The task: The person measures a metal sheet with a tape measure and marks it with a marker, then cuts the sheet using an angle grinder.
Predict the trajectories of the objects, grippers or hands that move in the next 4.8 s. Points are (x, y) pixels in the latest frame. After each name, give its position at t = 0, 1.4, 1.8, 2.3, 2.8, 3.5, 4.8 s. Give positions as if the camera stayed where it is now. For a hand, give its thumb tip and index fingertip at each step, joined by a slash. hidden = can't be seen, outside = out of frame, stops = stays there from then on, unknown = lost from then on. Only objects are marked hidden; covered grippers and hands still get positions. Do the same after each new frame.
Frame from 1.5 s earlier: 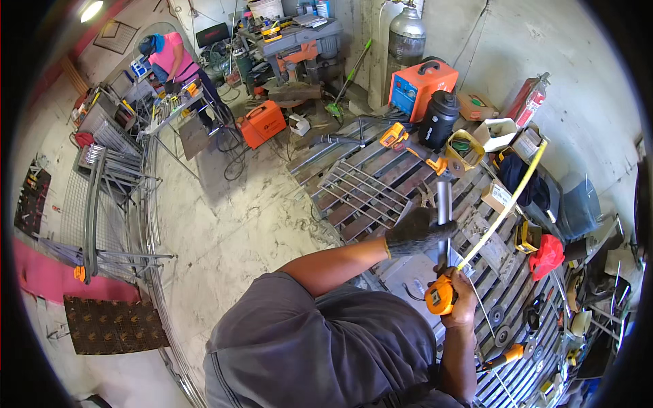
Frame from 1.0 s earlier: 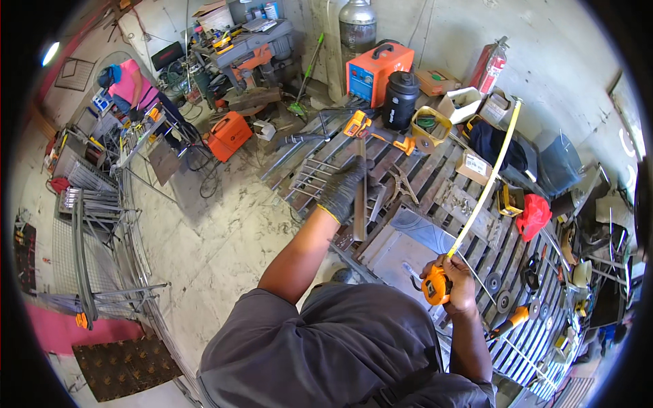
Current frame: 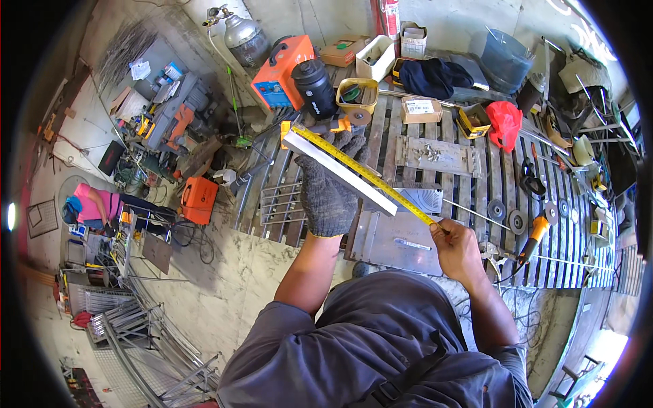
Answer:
left hand: (304, 152)/(326, 129) (293, 145)/(319, 120) (299, 142)/(325, 117) (300, 140)/(327, 115) (287, 149)/(317, 116) (294, 141)/(322, 112) (296, 145)/(325, 130)

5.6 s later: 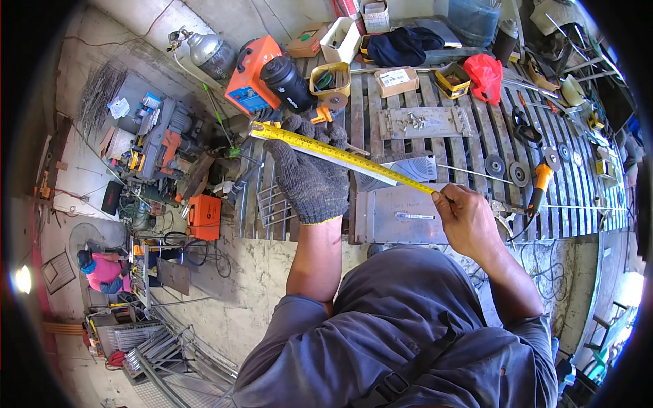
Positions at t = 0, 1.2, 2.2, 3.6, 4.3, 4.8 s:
short square metal tube: (322, 156) (332, 137) (344, 137) (354, 140) stops
orange tape measure with yellow blade: (372, 167) (396, 133) (394, 143) (404, 148) (404, 158) (403, 159)
left hand: (269, 138)/(296, 121) (290, 135)/(304, 107) (291, 125)/(315, 103) (304, 121)/(317, 106) (304, 117)/(320, 109) (307, 111)/(319, 106)
right hand: (439, 198)/(448, 206) (463, 179)/(471, 189) (462, 186)/(469, 197) (463, 196)/(471, 205) (461, 201)/(470, 210) (460, 202)/(469, 215)

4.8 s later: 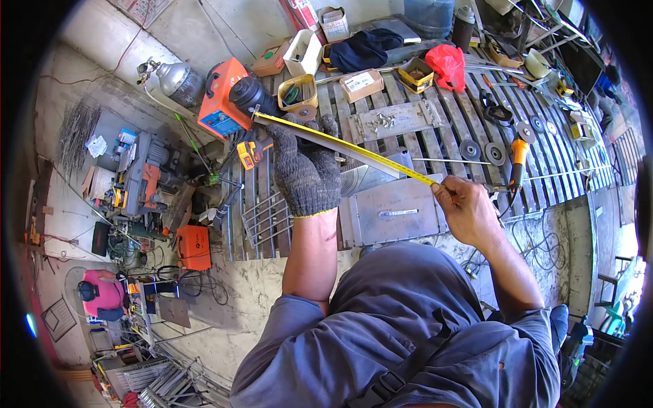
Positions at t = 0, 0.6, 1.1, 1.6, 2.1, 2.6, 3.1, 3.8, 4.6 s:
short square metal tube: (326, 144) (327, 140) (319, 134) (316, 129) (324, 130) (358, 149) (361, 151) (352, 150) (341, 195)
orange tape measure with yellow blade: (375, 157) (376, 155) (395, 127) (405, 128) (414, 134) (400, 164) (402, 166) (397, 172) (471, 230)
left hand: (275, 125)/(285, 118) (275, 123)/(289, 117) (272, 128)/(279, 102) (268, 129)/(270, 108) (274, 122)/(286, 104) (325, 137)/(329, 126) (322, 132)/(326, 121) (319, 126)/(323, 120) (294, 162)/(317, 165)
right hand: (438, 189)/(450, 200) (437, 187)/(448, 200) (448, 176)/(455, 189) (453, 178)/(460, 191) (459, 182)/(463, 195) (449, 196)/(458, 206) (450, 197)/(459, 207) (444, 205)/(453, 217) (456, 197)/(470, 194)

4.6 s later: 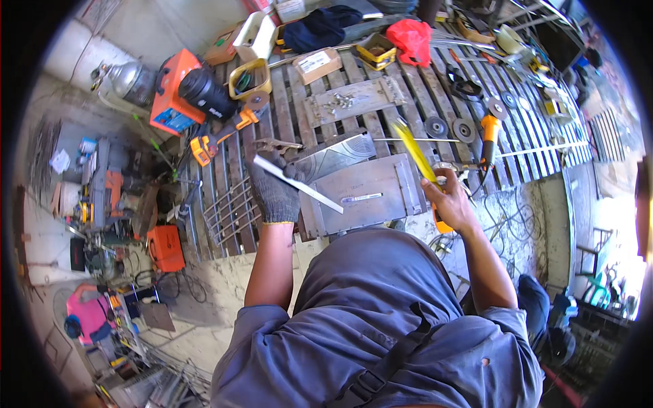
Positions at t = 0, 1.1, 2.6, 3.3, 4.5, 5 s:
short square metal tube: (299, 186) (291, 297) (282, 226) (370, 177) (378, 183) (378, 183)
orange tape measure with yellow blade: (441, 214) hidden (421, 153) stops
orange and black angle grinder: (491, 131) (491, 131) (491, 131) (491, 131) (494, 139) (530, 196)
left hand: (247, 156)/(271, 157) (273, 269)/(276, 269) (273, 222)/(273, 218) (345, 179)/(344, 173) (344, 186)/(346, 175) (492, 251)/(488, 212)
right hand: (423, 181)/(439, 175) (404, 146)/(407, 126) (398, 311)/(407, 308) (420, 301)/(425, 296) (487, 149)/(486, 148) (516, 192)/(521, 185)

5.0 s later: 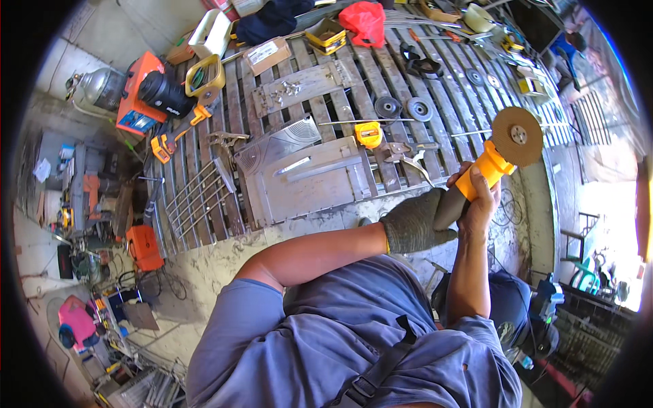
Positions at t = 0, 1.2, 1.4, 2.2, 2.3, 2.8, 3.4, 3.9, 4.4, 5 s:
short square metal tube: (324, 168) (360, 176) (366, 179) (372, 176) stops
orange and black angle grinder: (487, 170) (427, 203) (418, 204) (407, 210) stops
left hand: (449, 235)/(444, 193) (355, 181)/(357, 170) (361, 184)/(364, 173) (370, 180)/(366, 173) stops
right hand: (473, 168)/(481, 161) (421, 216)/(423, 195) (412, 219)/(415, 200) (399, 220)/(414, 200) (397, 221)/(412, 200) (397, 218)/(411, 197) (396, 218)/(409, 197) (396, 219)/(409, 204) stops

